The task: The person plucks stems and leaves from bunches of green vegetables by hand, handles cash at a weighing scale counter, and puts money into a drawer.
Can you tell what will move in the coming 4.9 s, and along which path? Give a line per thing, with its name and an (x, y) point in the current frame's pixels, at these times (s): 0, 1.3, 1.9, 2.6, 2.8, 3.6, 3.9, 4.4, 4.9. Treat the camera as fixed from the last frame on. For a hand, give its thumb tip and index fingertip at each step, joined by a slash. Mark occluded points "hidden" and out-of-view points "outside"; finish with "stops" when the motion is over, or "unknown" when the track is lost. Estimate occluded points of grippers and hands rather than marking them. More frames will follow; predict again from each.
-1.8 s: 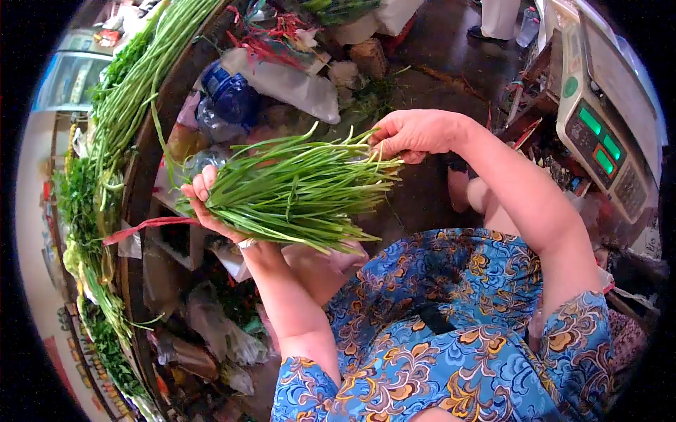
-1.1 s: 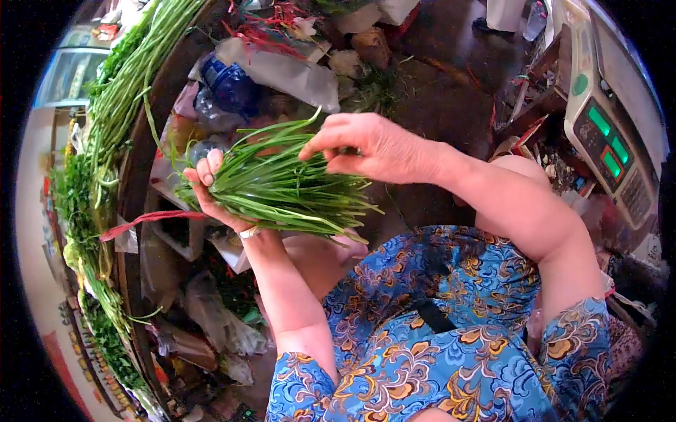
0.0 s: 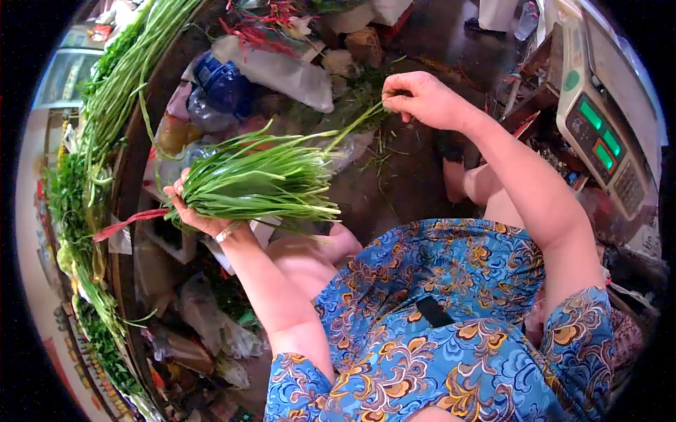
large bunch of green chives: (254, 179) (254, 182) (264, 181) (267, 188) (273, 189) (280, 178) (272, 175) (264, 151) (381, 119)
left hand: (167, 188)/(182, 194) (168, 190)/(182, 195) (180, 177)/(195, 187) (170, 187)/(192, 198) (167, 188)/(188, 201) (181, 176)/(196, 183) (179, 180)/(192, 184) (252, 129)/(268, 132) (429, 217)/(428, 200)
right hand: (385, 102)/(390, 104) (382, 130)/(388, 127) (397, 92)/(383, 86) (396, 86)/(390, 82) (395, 100)/(392, 91) (347, 159)/(339, 161) (365, 145)/(372, 151) (335, 157)/(318, 203) (408, 54)/(339, 85)

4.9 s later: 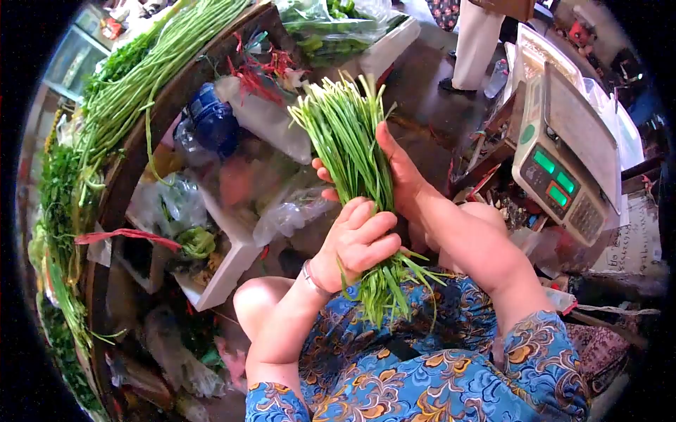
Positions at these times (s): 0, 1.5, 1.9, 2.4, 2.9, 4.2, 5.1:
large bunch of green chives: (359, 174) (318, 189) (277, 183) (296, 180) (315, 178) stops
small handful of chive stalks: hidden hidden hidden hidden hidden (358, 143) (387, 190)
left hand: (395, 255)/(394, 241) (349, 205)/(339, 158) (297, 176)/(298, 167) (319, 180)/(311, 166) (340, 179)/(333, 163) (338, 180)/(338, 172) (338, 188)/(334, 175)
right hand: (386, 122)/(328, 143) (334, 231)/(323, 211) (327, 185)/(318, 169) (316, 174)/(318, 173) (339, 168)/(341, 171) (386, 98)/(381, 101) (349, 129)/(353, 142)

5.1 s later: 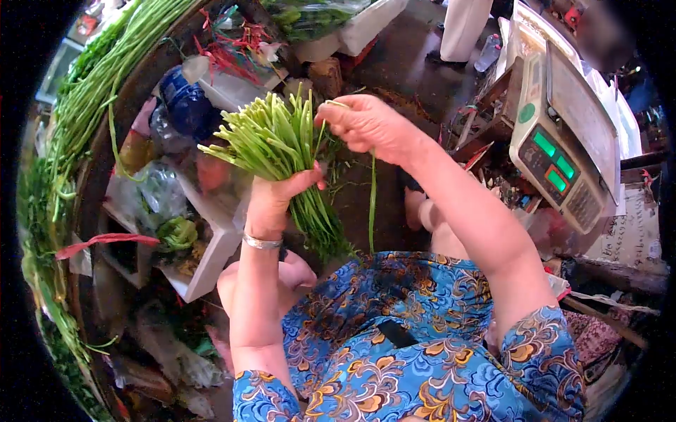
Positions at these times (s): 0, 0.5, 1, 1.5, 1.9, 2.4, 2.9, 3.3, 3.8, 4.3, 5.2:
large bunch of green chives: (294, 164) (282, 171) (297, 168) (253, 173) (214, 181) (295, 151) (295, 158) (303, 155) (289, 161) (299, 161) (288, 163)
small handful of chive stalks: (373, 174) (412, 98) (361, 153) (397, 113) (412, 105) (357, 175) (388, 160) (376, 163) (404, 129) (367, 153) (383, 122)
left hand: (316, 174)/(311, 158) (305, 173)/(305, 162) (324, 177)/(323, 164) (272, 169)/(269, 155) (221, 159)/(212, 153) (320, 149)/(316, 130) (315, 154)/(323, 143) (328, 160)/(328, 143) (310, 161)/(306, 142) (325, 161)/(320, 143) (314, 168)/(307, 147)
right hand: (326, 105)/(332, 120) (425, 43)/(421, 50) (324, 94)/(322, 105) (425, 45)/(419, 50) (445, 46)/(435, 51) (322, 117)/(322, 128) (357, 97)/(351, 100) (336, 109)/(338, 113) (372, 77)/(388, 85) (345, 87)/(345, 108) (402, 53)/(392, 62)

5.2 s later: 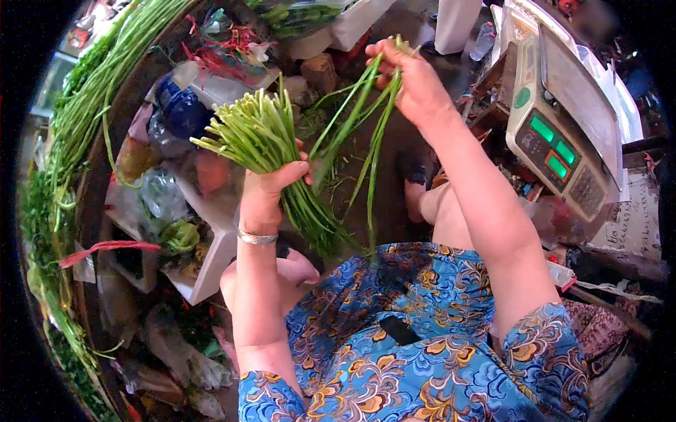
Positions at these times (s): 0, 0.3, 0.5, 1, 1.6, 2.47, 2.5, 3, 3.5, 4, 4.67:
large bunch of green chives: (277, 160) (254, 170) (260, 169) (291, 161) (279, 163) (289, 161) (290, 161) (274, 170) (281, 167) stops
small handful of chive stalks: (372, 114) (388, 108) (387, 124) (360, 149) (360, 127) (392, 155) (392, 159) (396, 157) (395, 147) (392, 156) (374, 136)
left hand: (302, 164)/(296, 144) (276, 162)/(269, 146) (280, 165)/(280, 143) (312, 165)/(318, 153) (301, 162)/(302, 151) (308, 165)/(306, 145) (310, 166)/(308, 146) (294, 160)/(289, 150) (306, 166)/(301, 149) (301, 163)/(297, 148) (308, 165)/(297, 149)
right hand: (386, 42)/(376, 52) (398, 40)/(389, 50) (374, 54)/(371, 65) (318, 95)/(320, 100) (354, 61)/(348, 66) (321, 114)/(320, 104) (319, 116)/(319, 108) (333, 107)/(339, 109) (342, 93)/(349, 90) (322, 119)/(322, 113) (337, 78)/(343, 85)

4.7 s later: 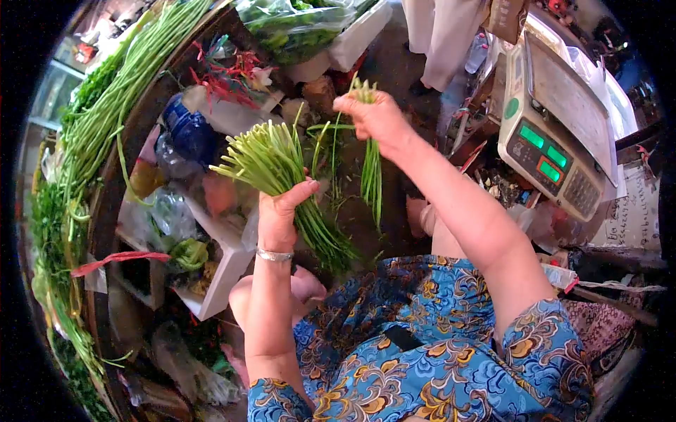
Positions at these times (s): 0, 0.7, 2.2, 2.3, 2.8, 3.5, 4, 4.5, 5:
large bunch of green chives: (285, 185) (290, 185) (278, 189) (278, 190) (291, 184) (238, 203) (239, 203) (241, 199) (234, 211)
small handful of chive stalks: (372, 156) (372, 159) (385, 155) (384, 164) (355, 178) (374, 129) (372, 137) (423, 138) (590, 196)
left hand: (313, 184)/(302, 170) (314, 183)/(306, 171) (299, 185)/(293, 174) (298, 184)/(293, 173) (314, 184)/(308, 169) (252, 188)/(247, 177) (248, 190)/(247, 178) (237, 177)/(235, 165) (225, 191)/(220, 181)
right hand: (336, 104)/(341, 110) (323, 141)/(322, 132) (332, 119)/(339, 120) (327, 115)/(331, 123) (313, 131)/(311, 147) (410, 57)/(397, 65) (376, 75)/(369, 82) (403, 65)/(407, 64) (579, 127)/(583, 131)

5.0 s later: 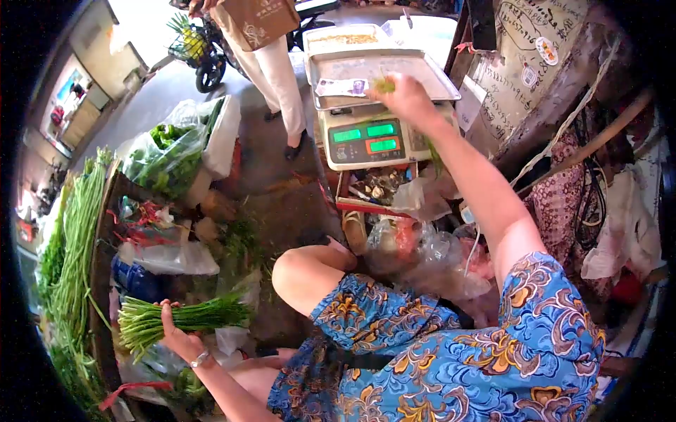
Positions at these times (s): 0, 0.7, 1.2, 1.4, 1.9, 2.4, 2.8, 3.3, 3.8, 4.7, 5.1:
large bunch of green chives: (180, 319) (203, 335) (207, 330) stops
small handful of chive stalks: (423, 132) (423, 213) (434, 231) (430, 245) (462, 262) (426, 204) (439, 183) (408, 193) (417, 149) (400, 182) (429, 193)
purple banknote: (344, 88) (358, 206) (384, 175) (384, 175) (384, 175) (384, 175) (384, 175) (384, 175) (384, 175) hidden hidden
left hand: (167, 307)/(162, 303) (182, 323)/(180, 318) (188, 318)/(184, 313) (190, 317)/(185, 312) (194, 313)/(191, 307) (198, 312)/(192, 306) (197, 313)/(192, 307) (199, 314)/(193, 308) (200, 313)/(195, 308) stops
right hand: (362, 96)/(379, 92) (381, 194)/(383, 192) (396, 211)/(398, 197) (400, 221)/(398, 207) (434, 248)/(437, 245) (409, 199)/(405, 193) (410, 195)/(409, 191) (396, 186)/(391, 178) (402, 148)/(395, 136) (392, 187)/(395, 175) (382, 188)/(385, 179)

